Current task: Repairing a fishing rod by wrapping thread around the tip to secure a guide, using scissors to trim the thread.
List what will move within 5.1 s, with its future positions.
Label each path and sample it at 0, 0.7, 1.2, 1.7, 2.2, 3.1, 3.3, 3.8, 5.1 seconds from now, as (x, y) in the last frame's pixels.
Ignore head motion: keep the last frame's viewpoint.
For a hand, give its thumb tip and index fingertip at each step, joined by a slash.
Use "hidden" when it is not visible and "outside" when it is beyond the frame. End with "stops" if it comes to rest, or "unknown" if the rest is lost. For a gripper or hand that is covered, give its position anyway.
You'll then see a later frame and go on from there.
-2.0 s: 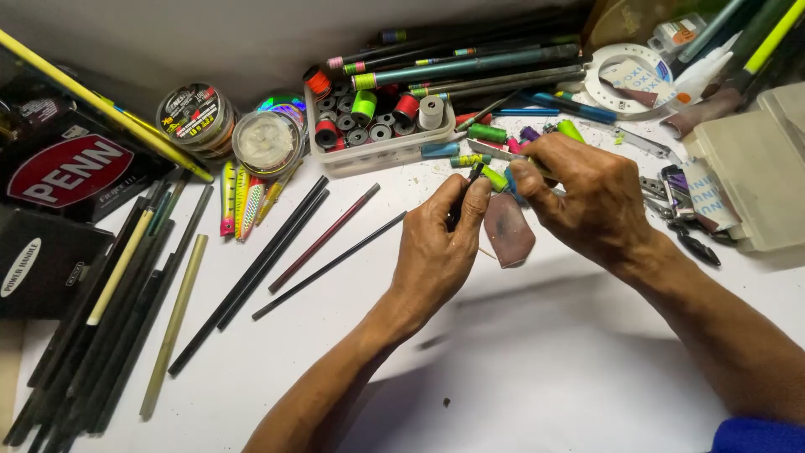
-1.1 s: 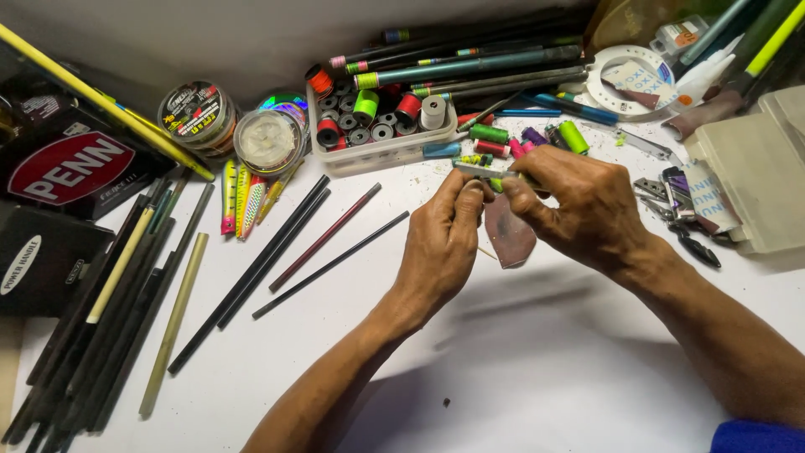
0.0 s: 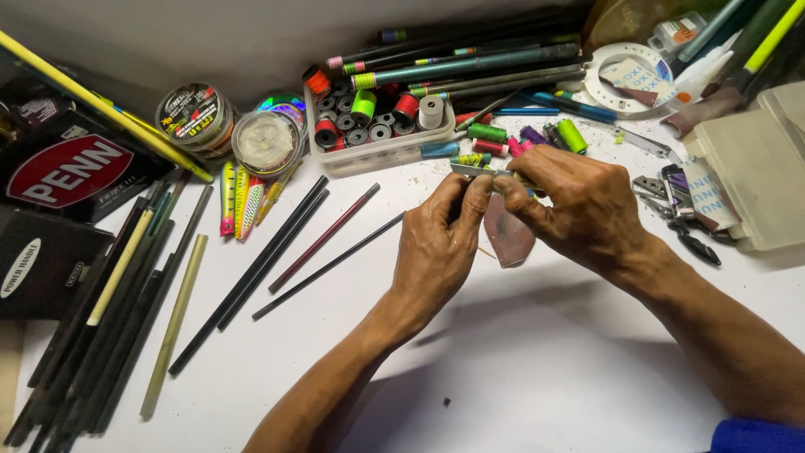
yellow utility knife: (530, 185) (527, 191) (541, 166) (530, 185) (528, 179) (529, 178) (531, 188) (528, 177) (528, 190)
left hand: (488, 179)/(488, 210) (481, 180)/(485, 212) (484, 182)/(473, 227) (486, 176)/(490, 207) (479, 180)/(493, 194) (480, 183)/(495, 191) (480, 181)/(492, 193) (482, 175)/(480, 218) (481, 181)/(488, 206)
right hand: (494, 184)/(514, 178) (489, 188)/(509, 186) (509, 160)/(526, 160) (496, 184)/(516, 178) (502, 177)/(519, 178) (502, 178)/(518, 179) (496, 184)/(515, 184) (497, 178)/(516, 176) (492, 184)/(511, 185)

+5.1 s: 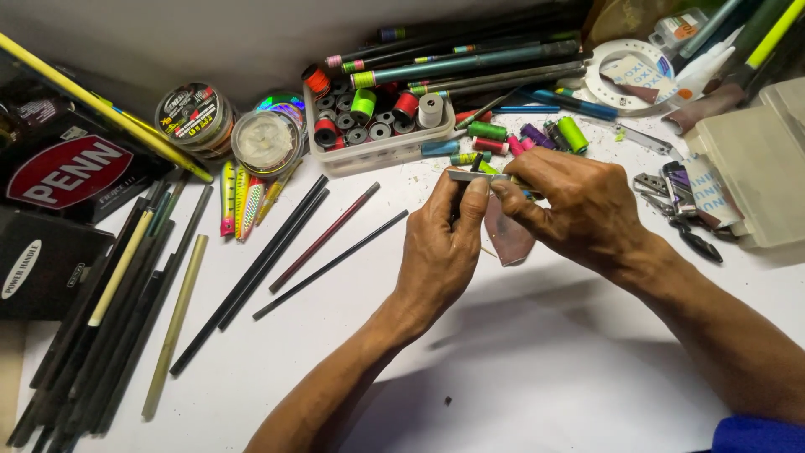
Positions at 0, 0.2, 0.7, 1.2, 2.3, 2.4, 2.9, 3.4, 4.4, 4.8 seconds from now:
thin black rod section: (454, 220) (450, 219) (451, 240) (449, 251) (448, 253) (447, 252) (447, 254) (449, 256) (449, 261) (454, 264)
left hand: (481, 180)/(488, 205) (479, 180)/(480, 209) (489, 179)/(496, 207) (481, 180)/(488, 216) (489, 171)/(489, 232) (487, 175)/(490, 235) (486, 178)/(486, 233) (487, 172)/(486, 228) (491, 179)/(476, 234) (501, 204)/(476, 233)

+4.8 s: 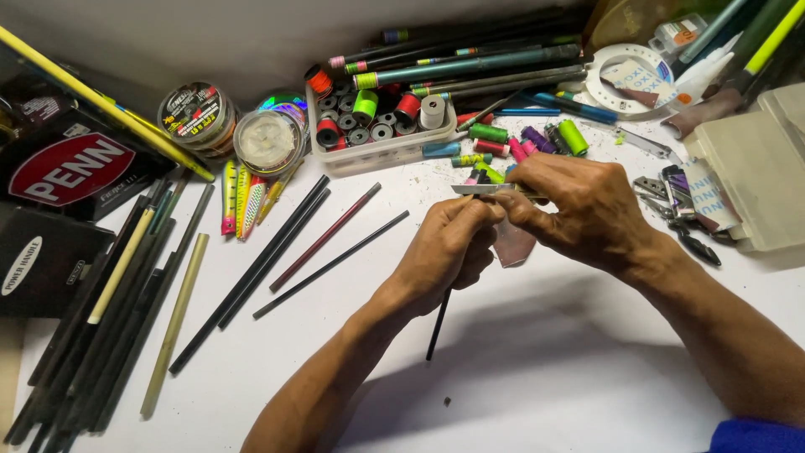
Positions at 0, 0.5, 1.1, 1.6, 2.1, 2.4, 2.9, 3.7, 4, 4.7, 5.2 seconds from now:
thin black rod section: (455, 264) (462, 253) (460, 256) (459, 252) (450, 251) (451, 254) (431, 261) (441, 257) (438, 274) (439, 282) (439, 286)
yellow utility knife: (531, 194) (570, 171) (547, 187) (556, 168) (597, 192) (611, 229) (643, 258) stops
brown sandpaper piece: (512, 240) (512, 240) (512, 240) (512, 240) (512, 240) (512, 240) (512, 240) (546, 209) (482, 203) (477, 184) (485, 187)
left hand: (502, 205)/(477, 234) (476, 185)/(495, 215) (484, 186)/(501, 218) (477, 190)/(503, 217) (475, 189)/(508, 189) (470, 192)/(490, 146) (437, 205)/(447, 181) (453, 212)/(467, 179) (458, 213)/(471, 181) (463, 221)/(479, 191) (461, 221)/(482, 191)
right hand: (497, 191)/(514, 192) (538, 154)/(545, 168) (519, 180)/(530, 179) (517, 158)/(530, 162) (574, 180)/(580, 169) (594, 226)/(605, 212) (511, 245)/(537, 215) (532, 216)/(538, 201) (479, 200)/(470, 180) (483, 198)/(471, 184) (488, 203)/(484, 191)

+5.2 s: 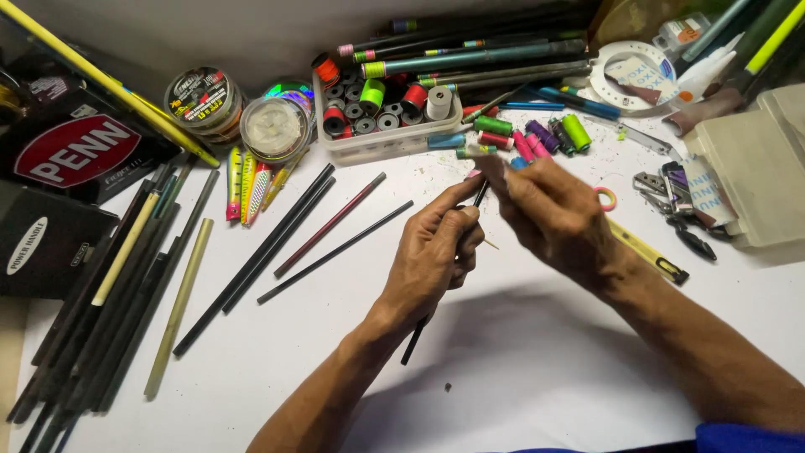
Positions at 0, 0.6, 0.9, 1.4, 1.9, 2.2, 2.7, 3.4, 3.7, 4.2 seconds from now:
brown sandpaper piece: (494, 175) (494, 178) (493, 174) (483, 186) (495, 176) (495, 177) (482, 191) (489, 182) (497, 168) (486, 183)
right hand: (496, 192)/(491, 180) (500, 195)/(496, 189) (497, 187)/(492, 179) (495, 196)/(485, 198) (504, 183)/(497, 183) (501, 187)/(491, 181) (488, 203)/(484, 204) (494, 191)/(495, 198) (502, 177)/(501, 182) (492, 190)/(488, 201)

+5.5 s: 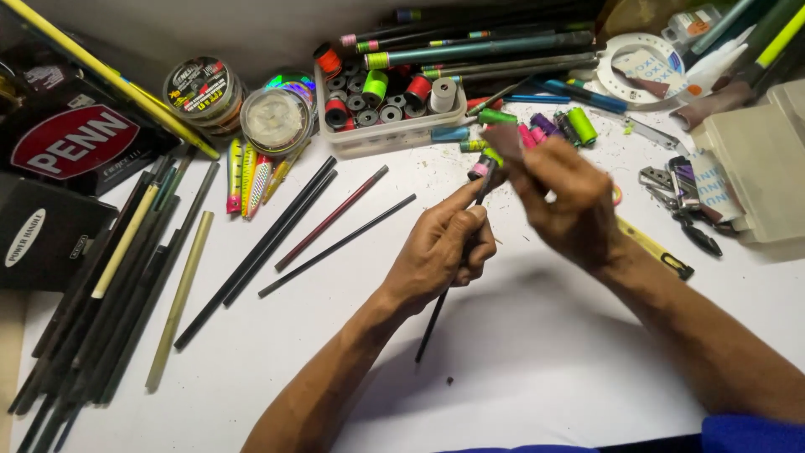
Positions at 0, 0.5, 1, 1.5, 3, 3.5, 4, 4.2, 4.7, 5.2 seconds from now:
brown sandpaper piece: (506, 143) (498, 167) (489, 185) (483, 183) (478, 176) (476, 183) (481, 175) (477, 179) (486, 169) (479, 176)
left hand: (479, 207)/(507, 176) (480, 199)/(498, 159) (474, 197)/(495, 162) (471, 195)/(492, 162) (476, 200)/(495, 164) (478, 201)/(487, 160) (479, 204)/(486, 164) (478, 202)/(488, 163) stops
right hand: (506, 161)/(506, 164) (518, 189)/(506, 180) (512, 199)/(487, 189) (501, 195)/(477, 185) (505, 193)/(478, 181) (501, 194)/(475, 184) (509, 182)/(480, 173) (502, 190)/(476, 183) (513, 174)/(483, 161) (501, 186)/(473, 176)

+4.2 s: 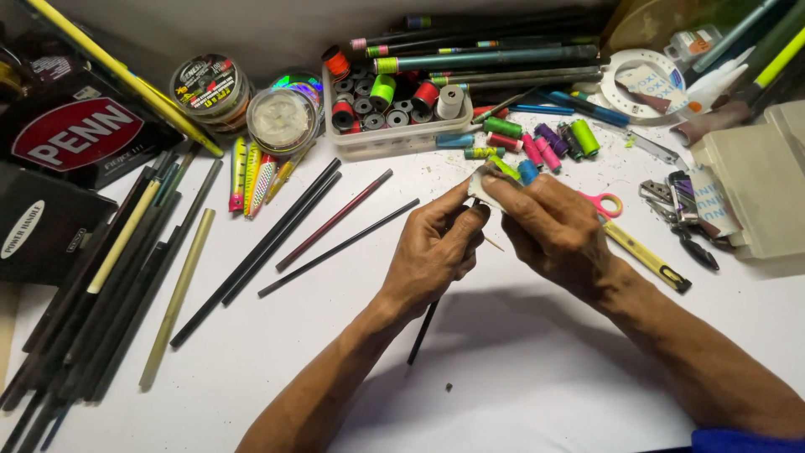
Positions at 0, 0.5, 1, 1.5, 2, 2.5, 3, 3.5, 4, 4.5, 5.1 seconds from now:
thin black rod section: (447, 273) (450, 276) (450, 279) (453, 281) (458, 278) (457, 286) (451, 284) (449, 284) (453, 282) (449, 281) (452, 275)
brown sandpaper piece: (484, 186) (494, 176) (486, 184) (484, 186) (530, 136) (502, 168) (496, 174) (487, 177) (496, 172) (486, 182) (500, 166)
left hand: (484, 209)/(495, 171) (486, 210)/(498, 170) (481, 204)/(499, 172) (477, 200)/(505, 173) (495, 214)/(506, 174) (496, 216)/(513, 182) (486, 208)/(507, 180) (479, 205)/(508, 184) (484, 208)/(506, 177) (481, 202)/(501, 178) (479, 204)/(499, 172)
right hand: (508, 198)/(483, 190) (519, 183)/(491, 169) (507, 194)/(480, 184) (511, 204)/(483, 193) (545, 158)/(526, 138) (516, 190)/(490, 174) (513, 195)/(486, 177) (505, 201)/(483, 186) (514, 188)/(492, 173) (497, 204)/(480, 194) (513, 182)/(496, 169)

